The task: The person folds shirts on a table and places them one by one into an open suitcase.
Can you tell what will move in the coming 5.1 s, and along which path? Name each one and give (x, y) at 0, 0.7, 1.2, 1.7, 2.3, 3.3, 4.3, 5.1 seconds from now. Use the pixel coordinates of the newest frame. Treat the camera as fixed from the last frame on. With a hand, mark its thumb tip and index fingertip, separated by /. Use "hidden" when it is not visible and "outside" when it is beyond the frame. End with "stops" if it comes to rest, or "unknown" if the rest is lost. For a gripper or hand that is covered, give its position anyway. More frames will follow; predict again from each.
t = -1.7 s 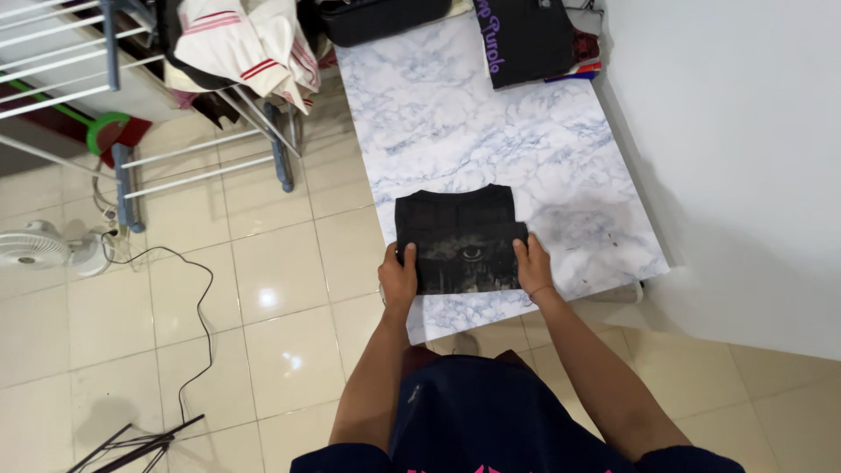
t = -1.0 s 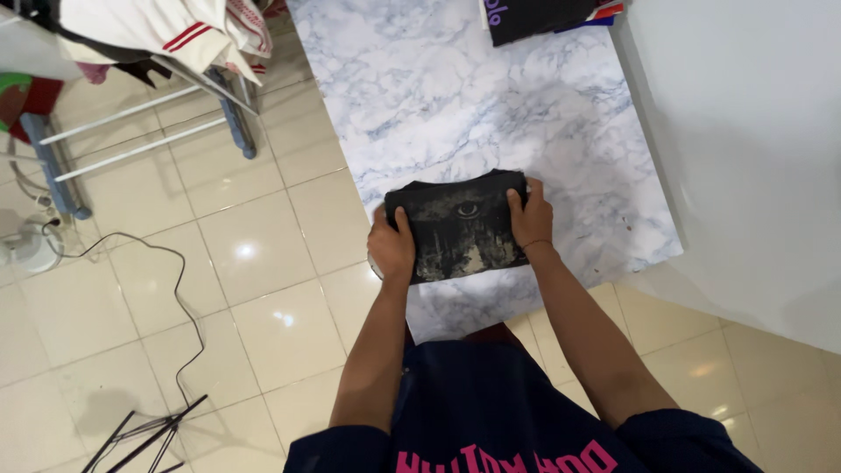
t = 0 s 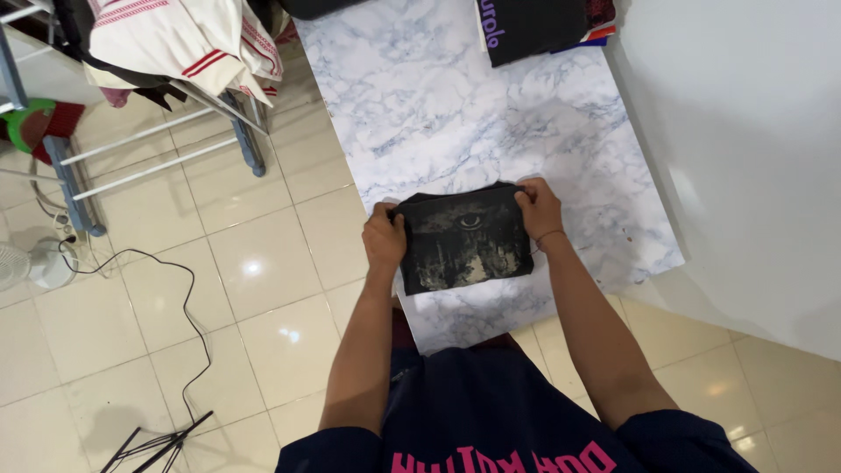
black Dream Theater T-shirt: (463, 238) (455, 235) (451, 242) (465, 224) (476, 174) stops
white polo shirt with red stripes: (184, 42) (184, 42) (184, 42) (184, 42) (184, 42) (184, 42) outside outside
left hand: (400, 214)/(393, 207) (385, 278)/(396, 265) (416, 320)/(417, 300) (344, 334)/(341, 319) (170, 280)/(172, 261) (71, 131)/(76, 116) (149, 24)/(154, 37) outside
right hand: (517, 193)/(520, 184) (507, 305)/(502, 297) (479, 282)/(473, 256) (476, 293)/(475, 269) (331, 236)/(325, 212) (214, 98)/(208, 74) outside outside

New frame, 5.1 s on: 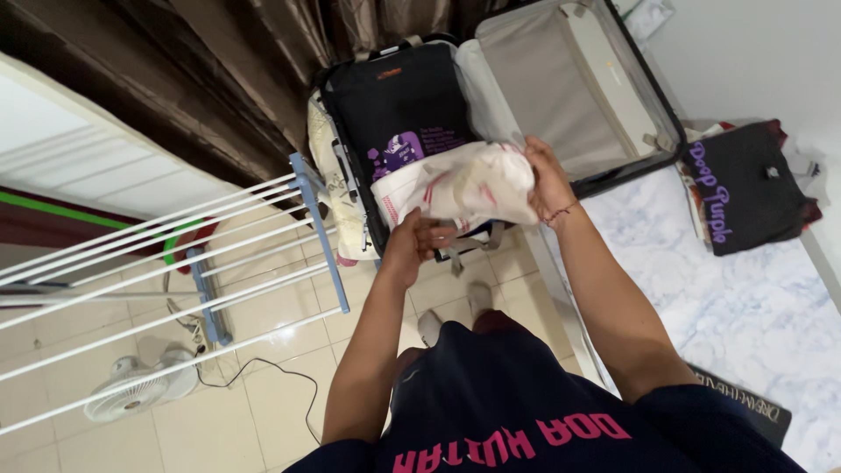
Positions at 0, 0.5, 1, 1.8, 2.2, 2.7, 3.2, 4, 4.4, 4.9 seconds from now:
black Dream Theater T-shirt: (746, 402) (746, 402) (746, 402) (746, 402) (746, 402) (746, 402) (746, 402) (746, 402) (746, 402) (668, 458)
white polo shirt with red stripes: (457, 188) (437, 200) (435, 186) (414, 225) (377, 307) (245, 353) (235, 285) (248, 267) stops
left hand: (418, 214)/(439, 224) (407, 213)/(380, 195) (407, 192)/(367, 174) (364, 255)/(355, 200) (350, 403)/(359, 329) (134, 351)/(124, 321) (164, 260)/(93, 242) (302, 247)/(281, 221) (453, 256)/(451, 230) (607, 375)/(619, 357)
right hand: (523, 154)/(524, 140) (451, 193)/(460, 135) (439, 159)/(438, 146) (441, 142)/(419, 121) (412, 146)/(387, 136) (287, 247)/(288, 230) (286, 216)/(289, 168) (349, 270)/(341, 248) (492, 293)/(498, 271) (656, 432)/(672, 419)

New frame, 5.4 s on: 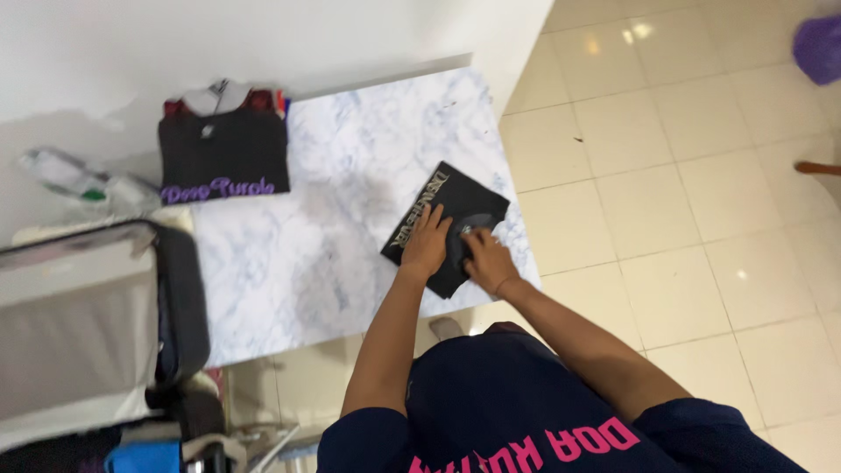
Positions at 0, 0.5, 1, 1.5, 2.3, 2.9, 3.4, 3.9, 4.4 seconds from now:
black Dream Theater T-shirt: (445, 229) (408, 203) (384, 221) (400, 236) (426, 236) (320, 283) (176, 407) (160, 445) (189, 445)
left hand: (440, 237)/(448, 216) (419, 233)/(410, 203) (344, 220)/(331, 209) (359, 228)/(349, 220) (365, 228)/(360, 222) (249, 316)/(245, 310) outside outside outside
right hand: (467, 265)/(464, 237) (429, 231)/(433, 209) (429, 213)/(445, 193) (437, 220)/(449, 228) (478, 198)/(480, 202) (356, 219)/(362, 222) (156, 336)/(171, 329) (104, 403)/(112, 382) (130, 433)/(102, 417)

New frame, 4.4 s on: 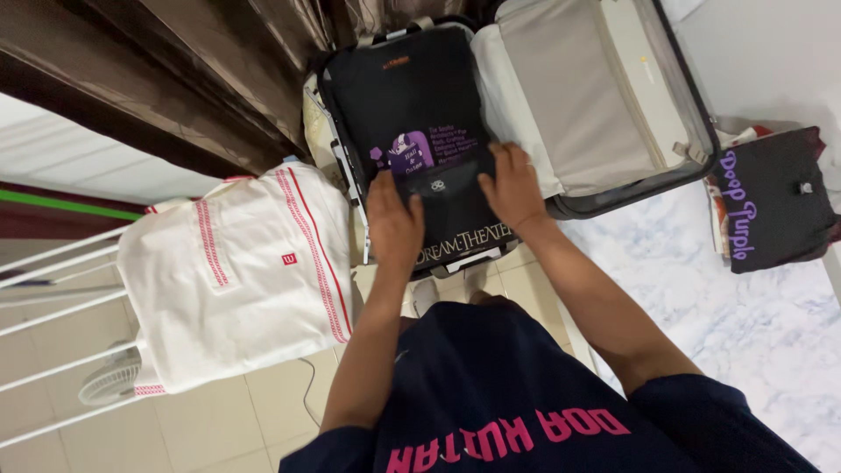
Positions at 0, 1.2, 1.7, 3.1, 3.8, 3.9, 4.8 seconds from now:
black Dream Theater T-shirt: (449, 214) (450, 217) (453, 204) (403, 199) stops
black Deep Purple T-shirt: (775, 200) (775, 200) (775, 200) (775, 200) (775, 200) (775, 200) (761, 260)
red patterned polo shirt with grey collar: outside outside outside outside outside outside (825, 241)
left hand: (413, 195)/(385, 173) (404, 195)/(374, 187) (420, 192)/(381, 177) (645, 315)/(650, 286) (686, 294)/(697, 266) (699, 278)/(712, 251) (731, 230)/(732, 191)
right hand: (482, 177)/(494, 146) (486, 163)/(500, 151) (499, 168)/(519, 147) (684, 381)/(694, 373) (680, 371)/(689, 364) (685, 356)/(693, 350) (726, 300)/(729, 309)

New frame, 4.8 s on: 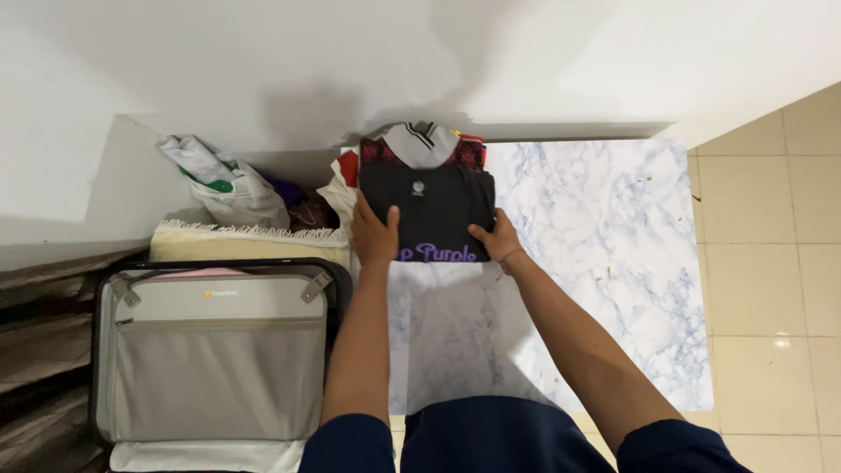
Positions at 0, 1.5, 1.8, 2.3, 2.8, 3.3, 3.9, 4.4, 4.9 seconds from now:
black Deep Purple T-shirt: (426, 210) (502, 313) (513, 326) (473, 358) outside outside outside outside outside
red patterned polo shirt with grey collar: (422, 150) (487, 242) (499, 254) stops
stack of folded shirts with cream top: (414, 204) (478, 302) (417, 285) stops
left hand: (396, 208)/(357, 191) (420, 317)/(423, 307) (437, 307)/(446, 306) (403, 378)/(401, 367) outside outside outside outside outside
right hand: (469, 225)/(484, 212) (558, 292)/(550, 283) (568, 304)/(560, 288) (525, 316)/(516, 305) (314, 419)/(310, 407) (248, 471)/(244, 446) outside outside/(241, 450) outside/(243, 432)

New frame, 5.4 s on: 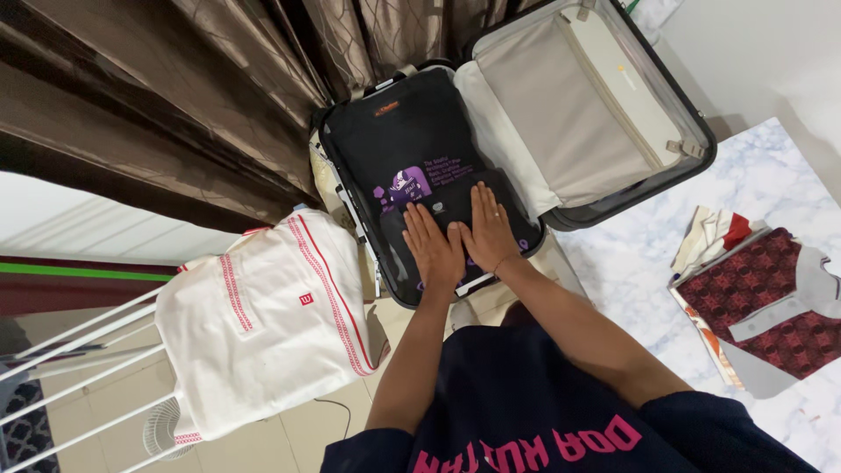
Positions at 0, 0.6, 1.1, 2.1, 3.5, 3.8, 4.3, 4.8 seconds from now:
red patterned polo shirt with grey collar: (762, 313) (762, 313) (762, 313) (752, 320) (758, 285) (713, 229) (557, 163) (442, 147)
left hand: (453, 222)/(420, 199) (449, 220)/(428, 196) (573, 228)/(563, 192) (702, 319)/(713, 312) (747, 255)/(738, 241) (682, 204)/(674, 187) (504, 165)/(497, 155) (386, 167)/(376, 163)
right hand: (459, 222)/(475, 186) (463, 229)/(484, 192) (573, 278)/(574, 260) (759, 403)/(774, 398) outside (812, 278)/(817, 262) (645, 172)/(641, 158) (507, 115)/(502, 110)

